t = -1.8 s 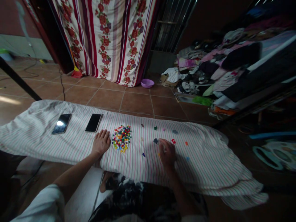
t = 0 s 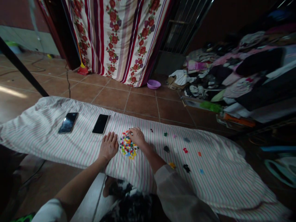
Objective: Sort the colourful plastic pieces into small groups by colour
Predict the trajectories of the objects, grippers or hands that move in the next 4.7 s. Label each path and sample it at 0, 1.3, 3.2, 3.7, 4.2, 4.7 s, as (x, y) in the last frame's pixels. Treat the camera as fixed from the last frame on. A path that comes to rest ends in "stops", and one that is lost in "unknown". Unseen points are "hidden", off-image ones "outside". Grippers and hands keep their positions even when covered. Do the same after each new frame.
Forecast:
small dark grey plastic piece: hidden (132, 132) hidden (153, 145) (165, 147) (165, 147)

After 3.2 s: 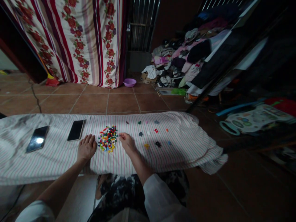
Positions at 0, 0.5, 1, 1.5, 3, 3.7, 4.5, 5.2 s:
small dark grey plastic piece: hidden (129, 134) (140, 133) (141, 133) (140, 133) hidden hidden hidden

